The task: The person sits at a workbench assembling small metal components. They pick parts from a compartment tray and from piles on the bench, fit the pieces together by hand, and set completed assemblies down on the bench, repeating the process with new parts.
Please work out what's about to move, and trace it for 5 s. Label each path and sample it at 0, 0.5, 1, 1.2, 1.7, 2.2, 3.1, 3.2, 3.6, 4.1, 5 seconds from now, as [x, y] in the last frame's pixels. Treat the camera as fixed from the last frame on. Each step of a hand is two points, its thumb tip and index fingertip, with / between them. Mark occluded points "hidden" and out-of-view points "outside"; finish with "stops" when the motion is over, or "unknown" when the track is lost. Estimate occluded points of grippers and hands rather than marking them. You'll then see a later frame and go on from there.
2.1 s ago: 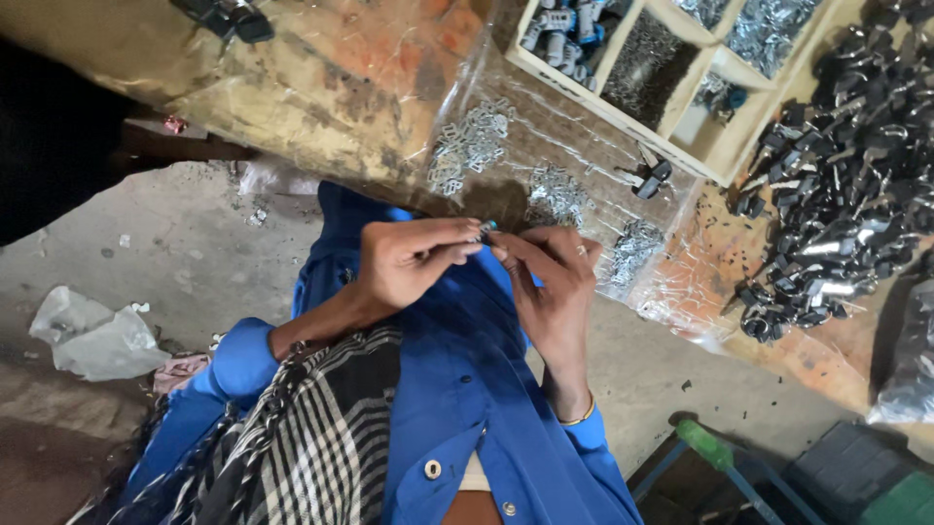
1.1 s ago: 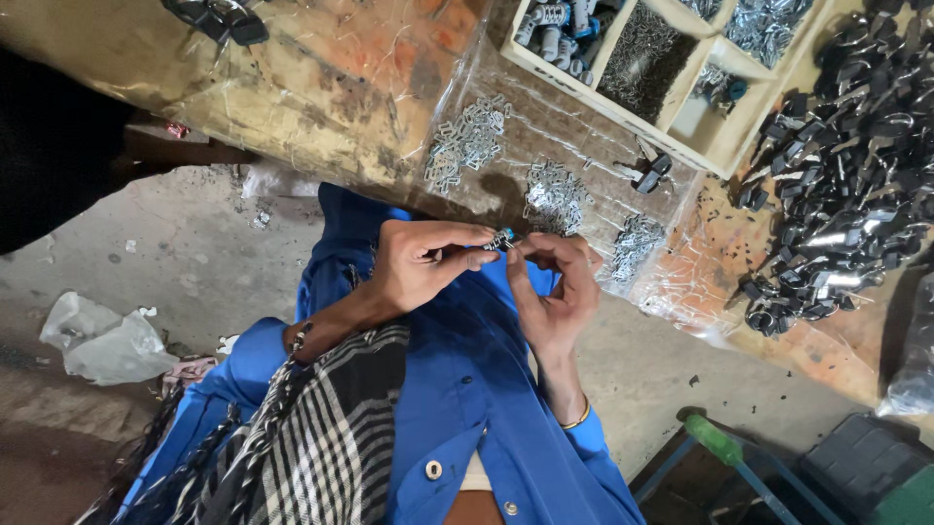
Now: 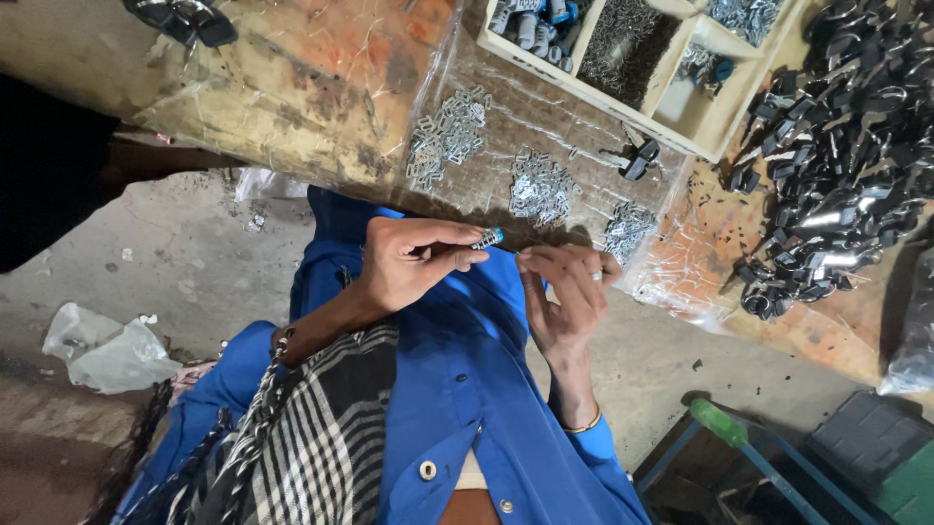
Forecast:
silver lock cylinder with blue end: [487, 238] [490, 241] [509, 269] [512, 260] [508, 244] [512, 247] [511, 246] [512, 247] [514, 246] [508, 246] [506, 238]
left hand: [471, 253]/[472, 233] [477, 257]/[475, 233] [496, 279]/[499, 263] [494, 270]/[498, 251] [492, 257]/[492, 239] [494, 264]/[497, 244] [494, 261]/[495, 242] [498, 262]/[497, 241] [488, 261]/[498, 246] [489, 256]/[492, 237] [485, 250]/[489, 234]
right hand: [518, 260]/[524, 257] [502, 251]/[526, 238] [569, 273]/[575, 256] [580, 272]/[606, 257] [567, 280]/[576, 278] [519, 262]/[538, 250] [548, 288]/[559, 284] [536, 280]/[544, 274] [512, 265]/[533, 249] [577, 231]/[592, 215] [579, 253]/[621, 232]

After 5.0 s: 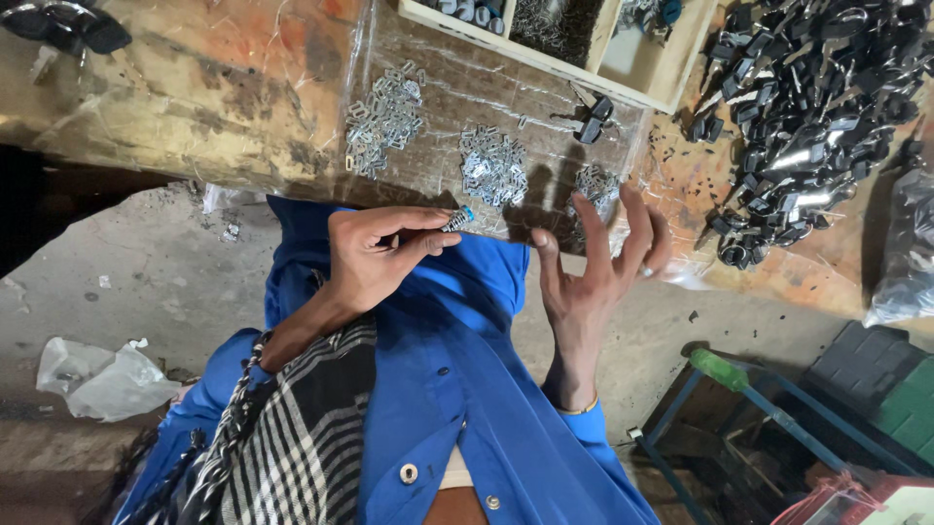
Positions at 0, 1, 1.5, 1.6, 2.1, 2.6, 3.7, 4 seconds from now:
silver lock cylinder with blue end: [458, 219] [458, 220] [464, 222] [468, 228] [459, 233] [458, 227] [458, 238] [458, 239]
pair of black-headed keys on a ring: [591, 118] [591, 118] [591, 118] [591, 118] [596, 131] [517, 222] [498, 227] [492, 227]
left hand: [439, 234]/[440, 217] [447, 238]/[443, 217] [442, 242]/[446, 229] [446, 249]/[447, 233] [462, 245]/[461, 217] [461, 244]/[452, 215] [449, 239]/[401, 221] [456, 243]/[396, 237]
right hand: [534, 225]/[574, 198] [489, 255]/[495, 248] [463, 241]/[481, 230] [461, 249]/[486, 213] [573, 157]/[603, 139] [509, 238]/[516, 211] [476, 258]/[483, 228] [471, 257]/[478, 231]

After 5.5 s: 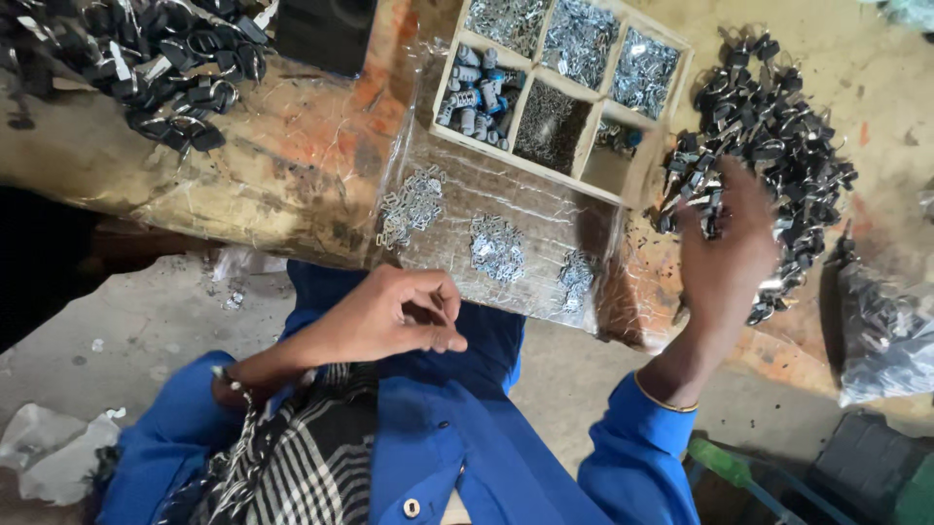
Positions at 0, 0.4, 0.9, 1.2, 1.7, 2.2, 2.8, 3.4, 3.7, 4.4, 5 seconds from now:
silver lock cylinder with blue end: hidden hidden hidden hidden hidden [530, 65] [547, 75] [557, 66] [563, 56] [555, 61] [550, 69]
pair of black-headed keys on a ring: hidden [697, 230] [638, 231] [593, 211] [563, 192] [558, 170] [558, 169] [570, 154] stops
left hand: [457, 345]/[444, 324] [471, 185]/[460, 177] [498, 102]/[488, 83] [502, 97]/[498, 75] [505, 91]/[488, 66] [533, 74]/[538, 52] [537, 84]/[550, 59] [543, 75]/[552, 49] [547, 68]/[556, 42] [550, 77]/[553, 49] [548, 83]/[543, 64]
right hand: [686, 214]/[721, 177] [687, 241]/[702, 217] [641, 232]/[651, 219] [581, 211]/[594, 198] [569, 211]/[571, 180] [548, 183]/[575, 171] [572, 171]/[570, 148] [562, 107]/[575, 95] [573, 90]/[583, 70] [583, 66]/[576, 54] [563, 75]/[563, 58]

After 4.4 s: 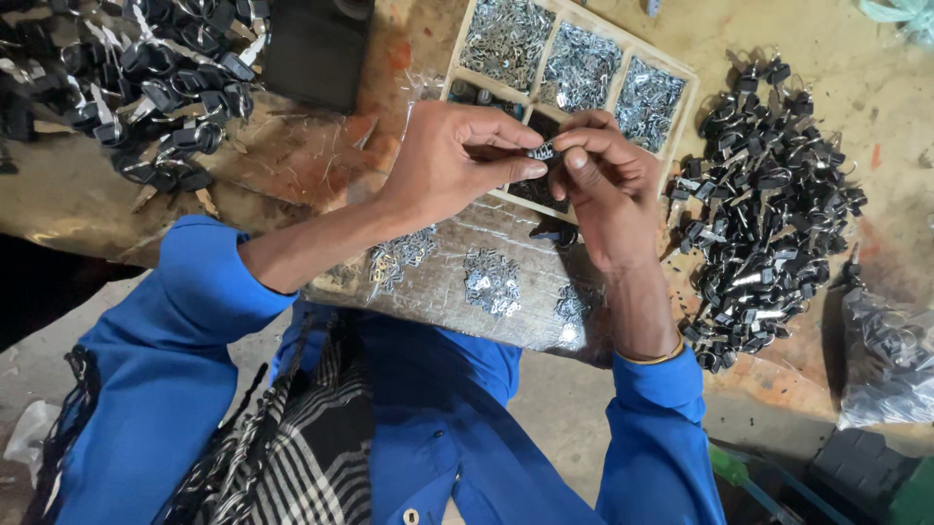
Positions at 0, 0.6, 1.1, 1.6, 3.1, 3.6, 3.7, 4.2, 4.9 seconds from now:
left hand: [537, 169]/[539, 139] [535, 174]/[529, 154] [531, 176]/[526, 156] [532, 180]/[526, 158] [528, 175]/[528, 158] [527, 169]/[526, 151] [528, 169]/[527, 151] [529, 173]/[530, 156] [530, 175]/[528, 160]
right hand: [571, 156]/[564, 145] [551, 161]/[550, 146] [546, 166]/[546, 153] [564, 167]/[571, 154] [552, 175]/[550, 158] [560, 170]/[563, 155] [564, 164]/[570, 148] [552, 166]/[551, 151] [566, 165]/[568, 154]

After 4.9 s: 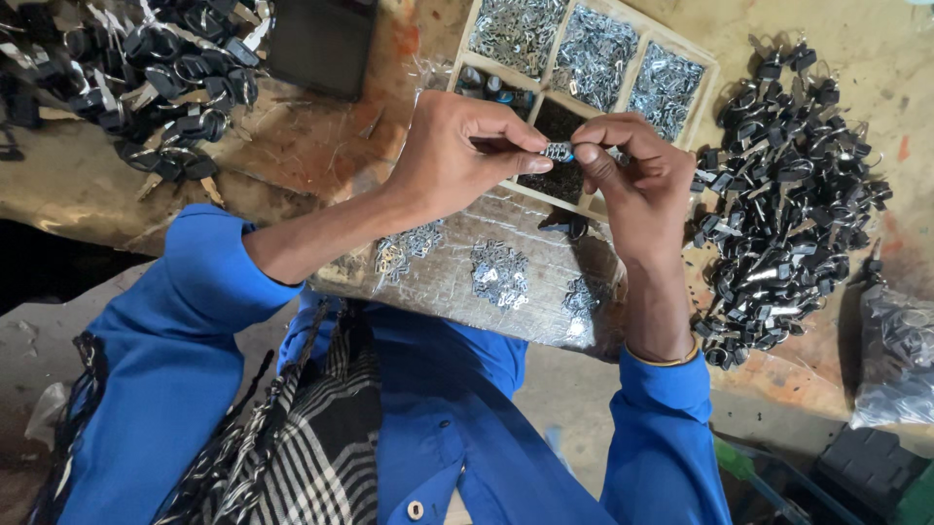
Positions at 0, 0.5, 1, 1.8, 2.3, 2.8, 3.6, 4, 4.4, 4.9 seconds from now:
silver lock cylinder with blue end: [558, 152] [554, 155] [558, 153] [546, 161] [552, 159] [525, 205] [432, 354] stops
left hand: [543, 161]/[540, 145] [543, 165]/[540, 149] [544, 164]/[540, 148] [541, 175]/[538, 157] [540, 168]/[536, 153] [511, 210]/[502, 197] [423, 365]/[423, 347] stops
right hand: [580, 152]/[583, 139] [573, 152]/[575, 144] [590, 145]/[590, 135] [569, 167]/[565, 154] [591, 193]/[592, 170] [513, 339]/[540, 344] [468, 371]/[469, 367] [480, 348]/[485, 347] [458, 364]/[464, 359] [449, 360]/[462, 358]

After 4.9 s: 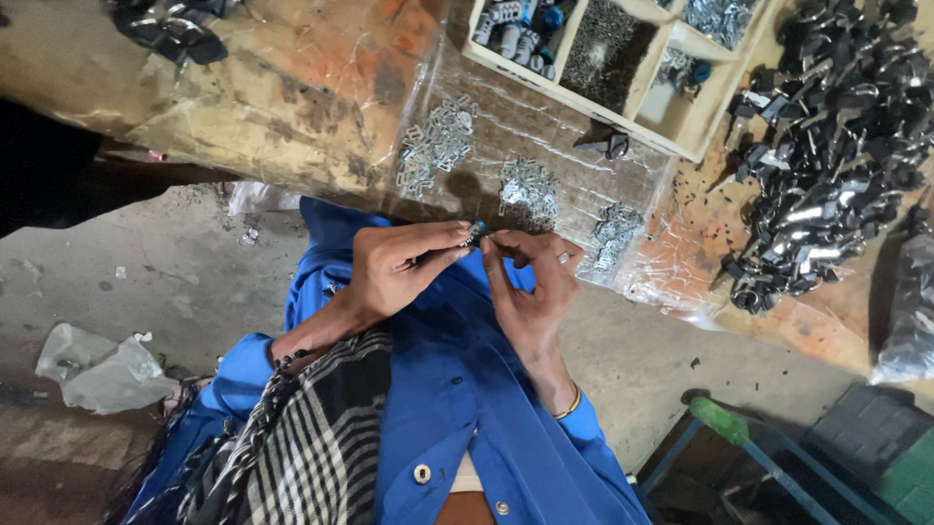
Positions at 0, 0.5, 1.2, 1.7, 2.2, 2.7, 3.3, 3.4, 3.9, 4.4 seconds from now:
silver lock cylinder with blue end: [473, 235] [485, 244] [475, 234] [477, 231] [435, 213] [422, 210] [442, 217] [444, 218] [446, 217] [432, 214]
left hand: [462, 250]/[461, 230] [472, 259]/[470, 239] [467, 249]/[462, 229] [460, 247]/[462, 227] [424, 231]/[418, 212] [410, 230]/[405, 212] [430, 235]/[429, 216] [434, 236]/[431, 215] [438, 236]/[432, 213] [419, 229]/[415, 208]
right hand: [484, 243]/[501, 238] [581, 256]/[595, 243] [508, 254]/[512, 251] [487, 249]/[513, 235] [461, 222]/[462, 191] [462, 247]/[458, 236] [485, 239]/[483, 225] [493, 231]/[492, 209] [466, 228]/[461, 208] [475, 184]/[469, 156]

